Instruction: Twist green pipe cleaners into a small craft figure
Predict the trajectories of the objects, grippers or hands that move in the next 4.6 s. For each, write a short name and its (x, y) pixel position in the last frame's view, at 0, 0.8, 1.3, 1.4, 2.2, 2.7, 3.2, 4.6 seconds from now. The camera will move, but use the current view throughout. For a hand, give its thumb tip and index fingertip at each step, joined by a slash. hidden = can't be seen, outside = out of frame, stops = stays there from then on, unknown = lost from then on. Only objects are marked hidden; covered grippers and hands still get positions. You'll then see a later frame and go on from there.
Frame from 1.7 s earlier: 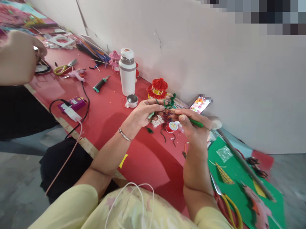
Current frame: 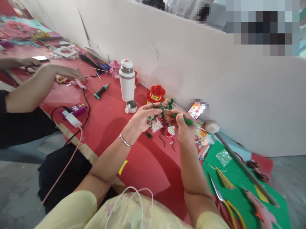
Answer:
green-handled crochet hook: (185, 120) (184, 121) (184, 120) (185, 119) (185, 121) (183, 125) (180, 128) (182, 129)
left hand: (162, 112)/(162, 105) (159, 101)/(157, 106) (168, 111)/(166, 108) (168, 112)/(166, 110) (164, 111)/(166, 110) (164, 111)/(167, 111) (164, 109)/(167, 111) (167, 108)/(166, 110)
right hand: (177, 113)/(171, 112) (175, 116)/(171, 112) (173, 114)/(169, 111) (174, 113)/(170, 112) (173, 117)/(172, 112) (170, 120)/(170, 114) stops

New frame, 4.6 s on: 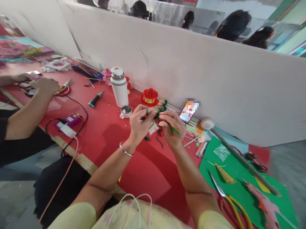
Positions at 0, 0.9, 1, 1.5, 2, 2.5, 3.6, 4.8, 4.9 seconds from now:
green-handled crochet hook: (173, 129) (172, 132) (172, 132) (172, 132) (172, 132) (178, 125) (184, 124) (174, 134) (174, 134)
right hand: (160, 123)/(159, 117) (159, 123)/(159, 117) (159, 123)/(159, 117) (159, 124)/(159, 117) (159, 123)/(159, 117) (166, 122)/(164, 116) (172, 121)/(167, 118) (157, 126)/(160, 120) (158, 126)/(160, 119)

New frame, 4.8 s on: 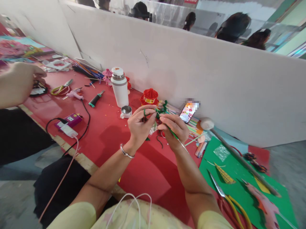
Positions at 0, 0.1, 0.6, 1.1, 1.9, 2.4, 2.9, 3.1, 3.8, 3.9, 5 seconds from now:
green-handled crochet hook: (174, 134) (174, 134) (174, 135) (186, 125) (178, 125) (181, 123) (180, 123) (179, 124) (177, 125) (177, 121) (180, 122)
left hand: (156, 112)/(157, 114) (156, 112)/(157, 114) (154, 113)/(156, 115) (158, 118)/(154, 120) (159, 116)/(157, 112) (161, 118)/(156, 98) (158, 117)/(155, 97) (157, 116)/(154, 96) (160, 117)/(155, 100) (160, 119)/(157, 102) (153, 118)/(156, 104)
right hand: (158, 126)/(160, 120) (158, 126)/(160, 119) (157, 127)/(160, 120) (172, 123)/(168, 119) (167, 123)/(162, 117) (170, 120)/(166, 114) (168, 119)/(164, 116) (166, 119)/(163, 117) (169, 122)/(165, 116) (174, 119)/(165, 117) (166, 118)/(162, 119)

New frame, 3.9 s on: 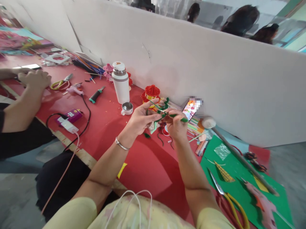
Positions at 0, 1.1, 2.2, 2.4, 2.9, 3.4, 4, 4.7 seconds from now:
green-handled crochet hook: (180, 118) (183, 120) (182, 121) (183, 119) (185, 118) (186, 117) (186, 116) (187, 121)
left hand: (162, 116)/(159, 99) (155, 116)/(158, 101) (155, 116)/(156, 100) (157, 116)/(156, 100) (163, 120)/(162, 99) (161, 117)/(159, 97) (161, 115)/(159, 98) (160, 115)/(157, 99)
right hand: (176, 116)/(168, 114) (169, 116)/(165, 116) (168, 116)/(164, 118) (170, 114)/(166, 116) (174, 112)/(169, 114) (176, 111)/(170, 113) (179, 111)/(172, 114) (174, 115)/(168, 117)

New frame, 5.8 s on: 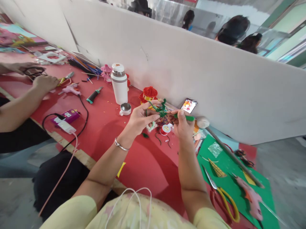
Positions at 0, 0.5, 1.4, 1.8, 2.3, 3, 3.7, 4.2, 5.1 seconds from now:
green-handled crochet hook: (186, 118) (186, 119) (178, 123) (177, 121) (178, 120) (179, 120) (175, 124) (178, 120) (178, 122)
left hand: (161, 116)/(159, 102) (160, 115)/(154, 96) (161, 114)/(148, 91) (160, 112)/(151, 92) (156, 112)/(151, 93) (160, 112)/(151, 89) (164, 114)/(149, 89) (150, 104)/(150, 92) (161, 113)/(156, 98)
right hand: (179, 110)/(172, 113) (178, 110)/(171, 113) (166, 115)/(164, 113) (168, 115)/(165, 111) (169, 114)/(166, 111) (171, 112)/(167, 109) (165, 118)/(162, 113) (168, 111)/(165, 109) (169, 113)/(166, 110)

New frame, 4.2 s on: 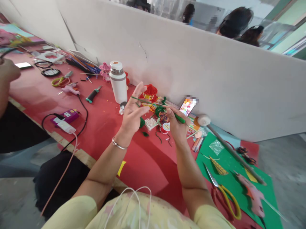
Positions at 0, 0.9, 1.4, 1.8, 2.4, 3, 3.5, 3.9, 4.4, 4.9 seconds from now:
green-handled crochet hook: (178, 118) (178, 120) (177, 118) (176, 117) (180, 116) (177, 120) (180, 118) (183, 121) (171, 126) (172, 125)
left hand: (148, 102)/(149, 90) (160, 111)/(155, 96) (162, 113)/(149, 92) (164, 115)/(153, 94) (157, 115)/(157, 98) (161, 113)/(159, 101) (158, 118)/(159, 107) (156, 115)/(157, 113) (157, 110)/(154, 102) (157, 109)/(152, 98)
right hand: (168, 109)/(165, 107) (169, 111)/(165, 108) (171, 113)/(166, 109) (168, 112)/(163, 109) (171, 114)/(165, 113) (170, 118)/(165, 113) (174, 117)/(167, 117) (170, 119)/(166, 119) (159, 121)/(156, 116) (160, 121)/(157, 114)

